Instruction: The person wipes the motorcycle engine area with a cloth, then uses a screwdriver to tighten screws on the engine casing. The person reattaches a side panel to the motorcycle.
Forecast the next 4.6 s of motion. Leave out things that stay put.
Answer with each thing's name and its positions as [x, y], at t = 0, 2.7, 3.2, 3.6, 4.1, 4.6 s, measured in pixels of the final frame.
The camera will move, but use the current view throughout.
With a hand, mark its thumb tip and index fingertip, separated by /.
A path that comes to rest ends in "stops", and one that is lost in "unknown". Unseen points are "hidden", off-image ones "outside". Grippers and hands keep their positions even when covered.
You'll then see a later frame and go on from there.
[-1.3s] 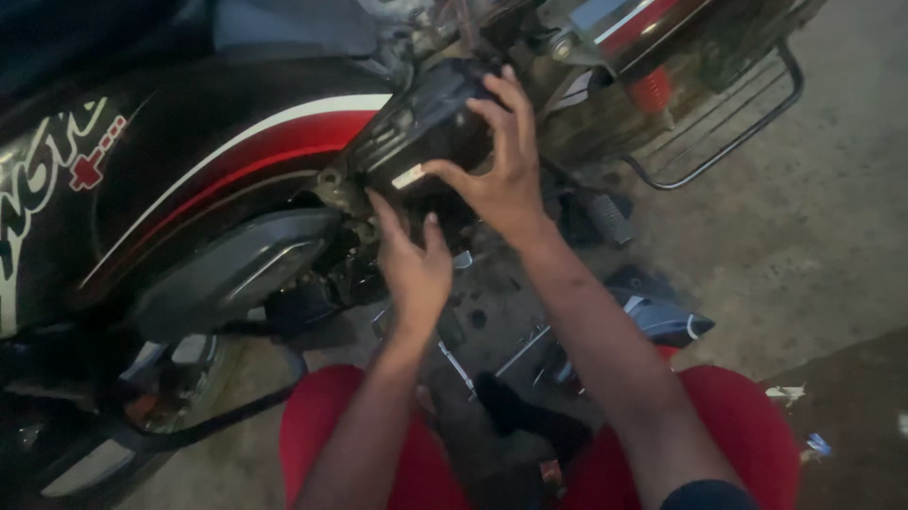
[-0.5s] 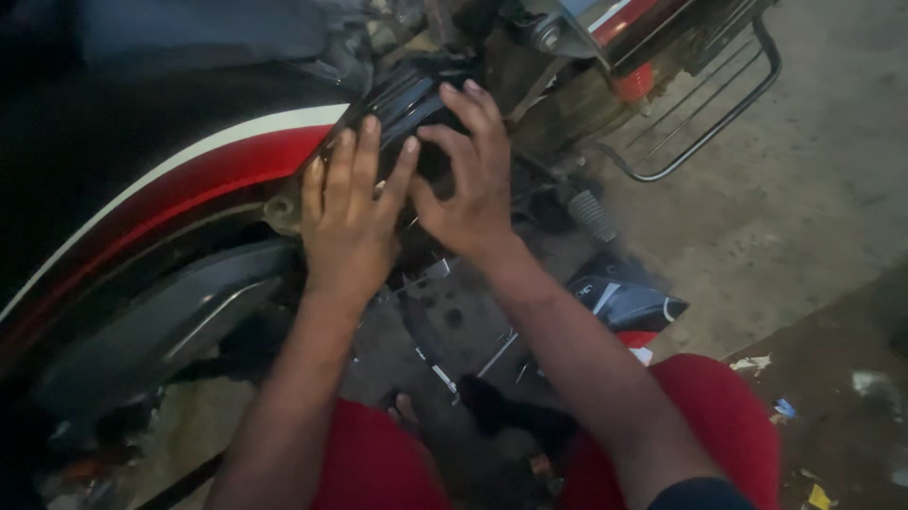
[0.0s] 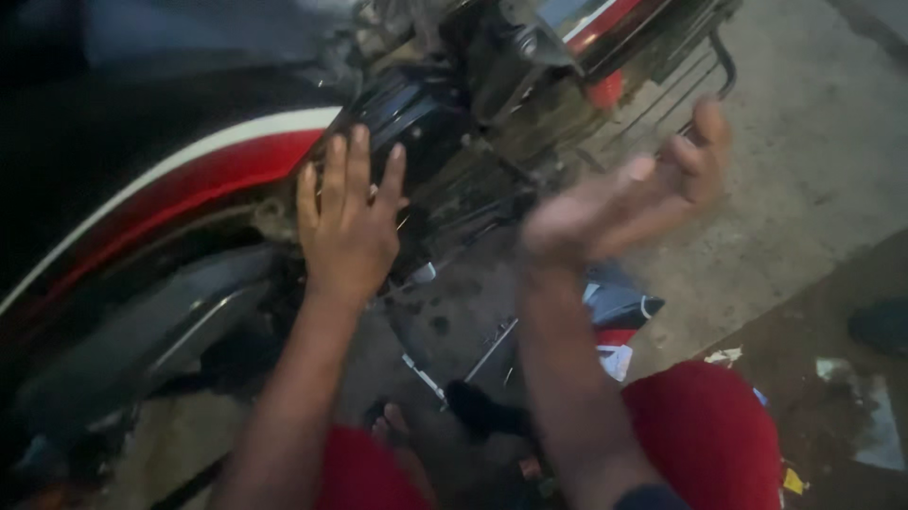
right hand: [612, 146]/[648, 119] [499, 353]/[500, 324] [484, 347]/[483, 337] [487, 362]/[489, 355] [504, 337]/[495, 328] [499, 345]/[502, 352]

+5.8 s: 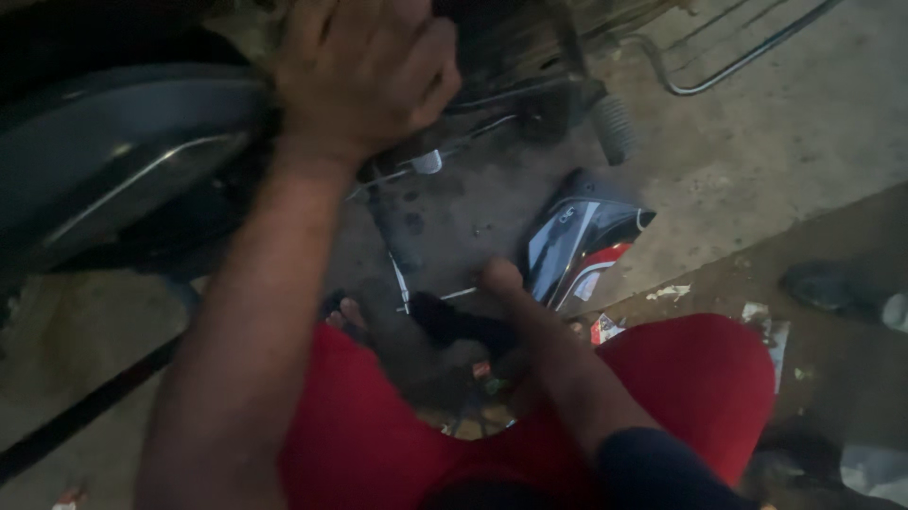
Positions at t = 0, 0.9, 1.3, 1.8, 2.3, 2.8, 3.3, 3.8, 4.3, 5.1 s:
red-handled screwdriver: hidden hidden hidden hidden hidden hidden [514, 304] [470, 325] [582, 269] [638, 258]
bunch of small metal screws: hidden [487, 261] hidden hidden hidden [435, 233] [454, 227] [448, 190] [445, 131] [520, 102]
left hand: [413, 55]/[415, 42] [406, 50]/[406, 47] [411, 45]/[411, 43] [441, 172]/[421, 158] [461, 197]/[504, 189] [412, 176]/[433, 196] [430, 178]/[445, 186] [437, 158]/[432, 135] [460, 88]/[461, 59] [542, 28]/[546, 17]
right hand: [466, 275]/[480, 273] [484, 234]/[475, 241] [469, 255]/[477, 259] [452, 227]/[447, 230] [481, 243]/[476, 214] [509, 321]/[512, 322] [511, 296]/[515, 292] [457, 330]/[452, 320] [555, 236]/[536, 184] [607, 279]/[648, 170]

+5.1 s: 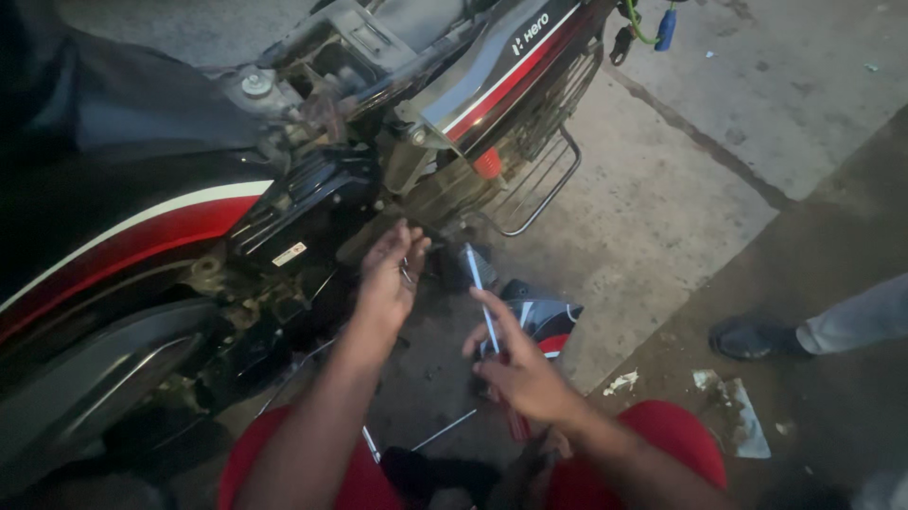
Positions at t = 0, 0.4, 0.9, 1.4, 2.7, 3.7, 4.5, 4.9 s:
red-handled screwdriver: [497, 351] [443, 336] [421, 342] [427, 347] [413, 322] [407, 312] stops
bunch of small metal screws: [404, 272] [390, 294] [358, 301] [374, 307] [359, 285] hidden hidden hidden
left hand: [401, 229]/[406, 221] [380, 256]/[399, 255] [341, 260]/[364, 257] [354, 269]/[376, 264] [348, 255]/[364, 243] [368, 261]/[380, 269] [383, 273]/[393, 272] [390, 279]/[400, 280]
right hand: [483, 373]/[480, 292] [438, 357]/[428, 308] [418, 361]/[404, 314] [423, 364]/[409, 317] [404, 336]/[395, 290] [402, 326]/[404, 306] [426, 355]/[425, 310] [428, 363]/[432, 323]

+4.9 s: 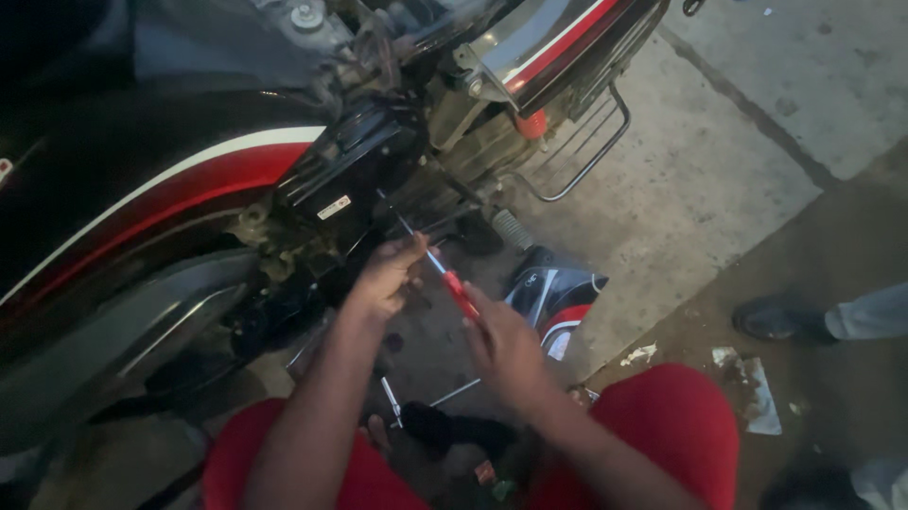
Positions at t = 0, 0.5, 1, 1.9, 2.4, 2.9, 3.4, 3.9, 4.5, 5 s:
left hand: [423, 238]/[432, 240] [426, 242]/[434, 244] [420, 252]/[433, 254] [426, 251]/[437, 246] [429, 246]/[436, 244] [430, 245]/[437, 245] [428, 245]/[434, 244] [366, 199]/[377, 230] [358, 184]/[373, 212] [356, 183]/[374, 212]
right hand: [466, 325]/[472, 284] [471, 318]/[473, 281] [466, 311]/[461, 280] [464, 310]/[463, 289] [463, 315]/[464, 283] [464, 313]/[472, 274] [481, 294]/[466, 275] [482, 287]/[468, 277] [462, 293]/[462, 255] [462, 284]/[457, 254]

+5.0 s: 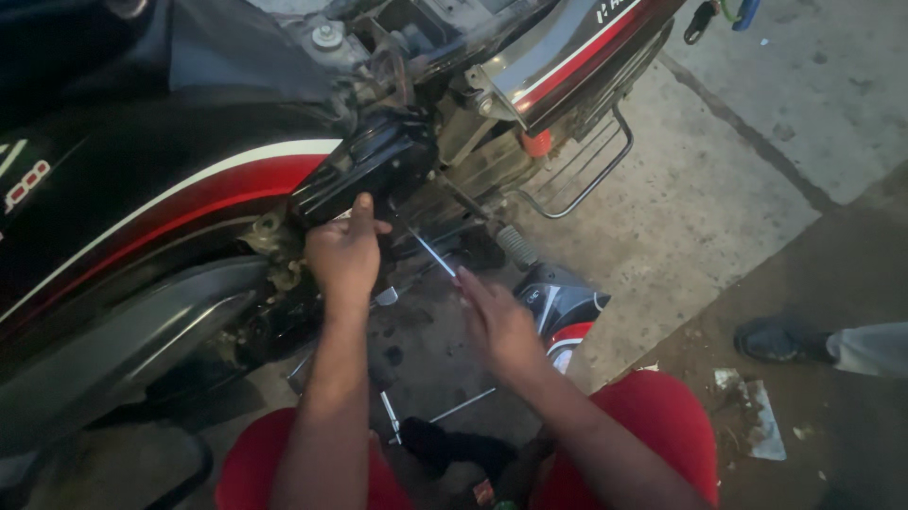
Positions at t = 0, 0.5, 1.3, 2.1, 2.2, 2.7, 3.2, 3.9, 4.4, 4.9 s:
red-handled screwdriver: [457, 278] [476, 295] [483, 347] [486, 347] [486, 347] [475, 341] [446, 297] [432, 271] [420, 273] [419, 265]
bunch of small metal screws: hidden hidden [387, 278] [385, 281] [386, 282] [390, 280] [386, 237] [389, 235] hidden hidden
left hand: [367, 196]/[383, 225] [378, 231]/[397, 235] [375, 241]/[383, 224] [373, 242]/[381, 223] [375, 242]/[381, 223] [361, 225]/[381, 219] [351, 187]/[373, 179] [347, 180]/[379, 183] [396, 245]/[407, 230] [399, 251]/[423, 228]
right hand: [469, 298]/[464, 268] [500, 307]/[477, 297] [510, 361]/[492, 338] [516, 362]/[498, 337] [515, 363]/[497, 337] [492, 369]/[488, 329] [459, 328]/[458, 285] [446, 304]/[443, 261] [470, 292]/[458, 271] [482, 348]/[483, 303]

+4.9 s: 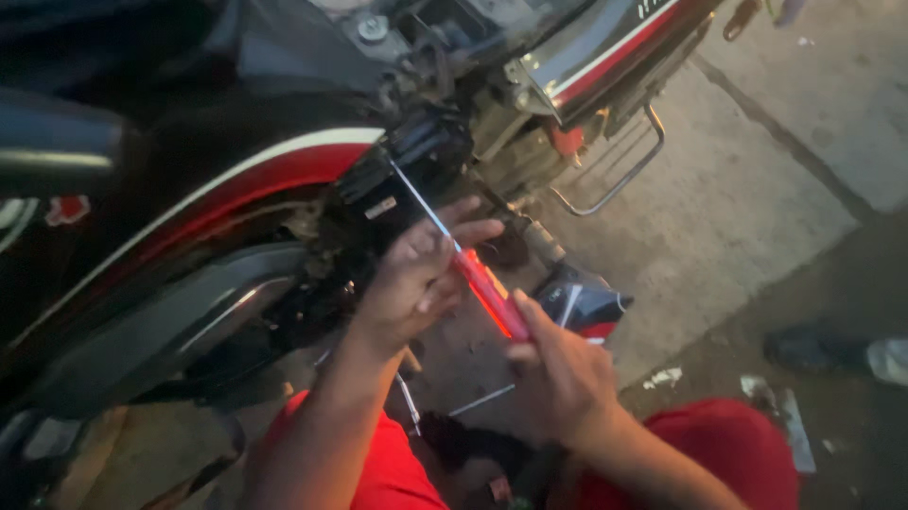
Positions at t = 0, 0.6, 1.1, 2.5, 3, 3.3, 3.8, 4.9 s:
left hand: [439, 239]/[461, 218] [430, 230]/[438, 206] [425, 218]/[437, 205] [429, 224]/[434, 208] [428, 222]/[440, 213] stops
right hand: [519, 336]/[522, 292] [502, 346]/[524, 311] [503, 340]/[529, 303] [495, 354]/[523, 290] [501, 331]/[525, 309] [519, 292]/[503, 261] [497, 277]/[491, 236] [483, 303]/[486, 251]

